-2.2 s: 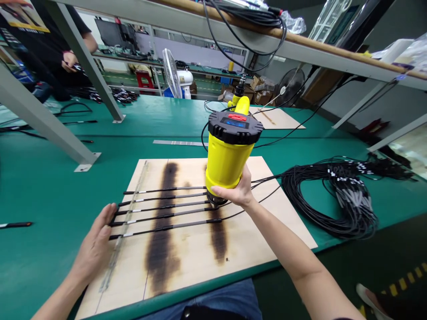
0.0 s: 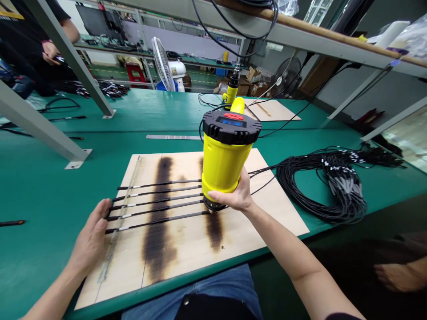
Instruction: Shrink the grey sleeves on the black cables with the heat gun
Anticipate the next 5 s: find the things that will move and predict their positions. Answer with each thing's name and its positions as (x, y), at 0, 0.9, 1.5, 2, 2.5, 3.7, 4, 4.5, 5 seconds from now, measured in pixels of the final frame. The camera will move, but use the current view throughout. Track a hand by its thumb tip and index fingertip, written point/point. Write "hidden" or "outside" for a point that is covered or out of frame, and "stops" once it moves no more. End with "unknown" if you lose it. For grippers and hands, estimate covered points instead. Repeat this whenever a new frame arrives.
yellow heat gun: (226, 156) (219, 154) (228, 151) (229, 150) (230, 152) (221, 129) (222, 128) (226, 135) (229, 142)
right hand: (207, 194)/(224, 165) (200, 198)/(218, 164) (208, 196)/(225, 165) (212, 192)/(226, 161) (212, 189)/(224, 160) (203, 151)/(218, 132) (204, 154)/(219, 135) (207, 165)/(222, 144) (210, 176)/(223, 152)

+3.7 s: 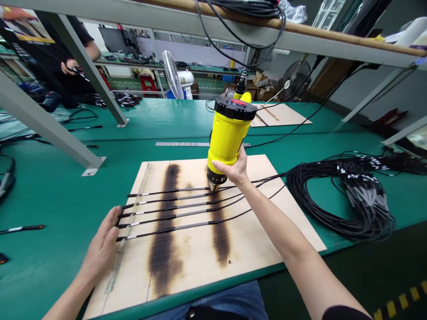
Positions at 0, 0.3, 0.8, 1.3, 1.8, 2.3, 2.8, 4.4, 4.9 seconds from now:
yellow heat gun: (229, 138) (230, 137) (234, 145) (237, 152) (243, 168) (237, 162) (232, 152) (242, 167) (207, 137)
right hand: (211, 161)/(225, 140) (211, 164)/(226, 143) (214, 177)/(230, 153) (218, 187)/(231, 162) (222, 205)/(233, 167) (217, 198)/(230, 164) (214, 186)/(227, 159) (220, 211)/(229, 174) (201, 196)/(219, 159)

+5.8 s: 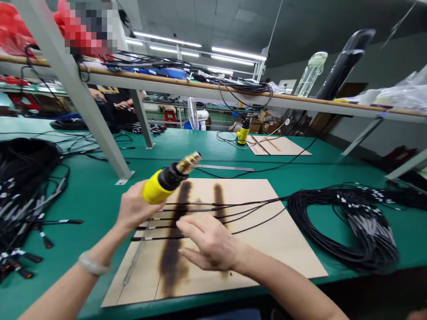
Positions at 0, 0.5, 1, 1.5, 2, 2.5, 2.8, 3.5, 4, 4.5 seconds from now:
yellow heat gun: (159, 187) (112, 194) (109, 193) (111, 197) stops
bunch of five black cables with grey sleeves: (200, 212) (200, 212) (200, 212) (200, 212) (199, 217) (199, 214) (198, 214) (197, 215) (195, 224) (198, 222)
left hand: (163, 198)/(153, 183) (129, 197)/(116, 192) (128, 200)/(112, 195) (150, 238)/(157, 239) (156, 222)/(158, 224) (159, 211)/(163, 212) (162, 205)/(167, 206) (158, 227)/(172, 218) (167, 233)/(173, 233) (168, 232)/(172, 239)
right hand: (183, 249)/(177, 227) (239, 245)/(236, 235) (244, 232)/(242, 226) (243, 231)/(241, 233) (243, 225)/(239, 217) (241, 217)/(241, 208) (241, 216)/(241, 207) (196, 240)/(201, 213) (206, 241)/(195, 219) (205, 240)/(199, 215)

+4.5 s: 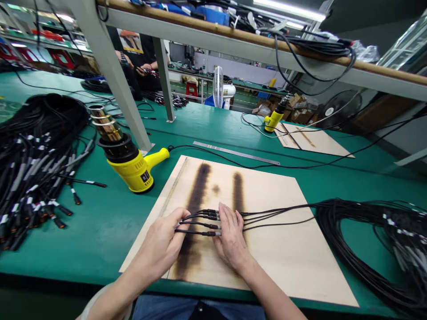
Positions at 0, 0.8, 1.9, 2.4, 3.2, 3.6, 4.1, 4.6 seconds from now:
bunch of five black cables with grey sleeves: (223, 220) (238, 227) (231, 229) (224, 231) (221, 230) (224, 237) (282, 233) (307, 240)
left hand: (187, 223)/(191, 230) (187, 215)/(191, 216) (190, 223)/(189, 232) (190, 233)/(191, 242) (186, 239)/(189, 247) (186, 252)/(192, 246) unknown
right hand: (222, 232)/(219, 206) (291, 222)/(282, 217) (263, 243)/(253, 227) (212, 247)/(210, 246) (214, 247)/(208, 246) (214, 248)/(222, 221) (285, 250)/(283, 263) (299, 226)/(295, 246)

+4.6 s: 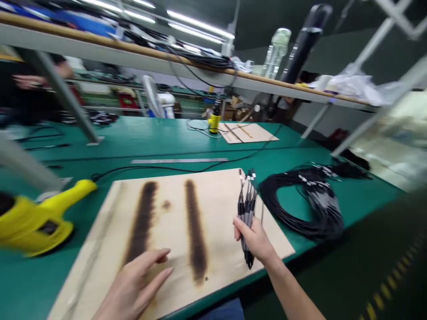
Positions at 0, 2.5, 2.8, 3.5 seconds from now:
bunch of five black cables with grey sleeves: (248, 222) (248, 185) stops
large bundle of black cables with grey sleeves: (306, 196) (306, 196) (306, 196) (299, 183)
left hand: (169, 270)/(169, 254) (346, 191)/(326, 189) (326, 189)/(308, 188) (350, 187)/(343, 189)

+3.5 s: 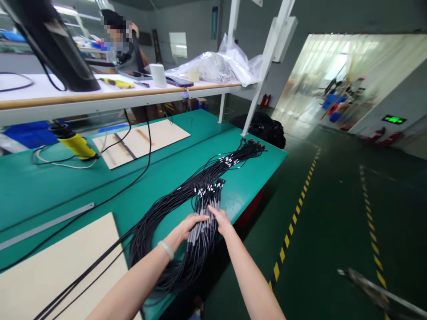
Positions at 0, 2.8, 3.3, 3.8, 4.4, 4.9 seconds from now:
large bundle of black cables with grey sleeves: (183, 213) (166, 207) (166, 210) (166, 212) (165, 217) (160, 219)
left hand: (210, 218)/(209, 218) (147, 236)/(137, 221) unknown
right hand: (208, 208)/(207, 210) (166, 215)/(163, 217) (168, 142)/(167, 141) (141, 118)/(143, 117) outside outside

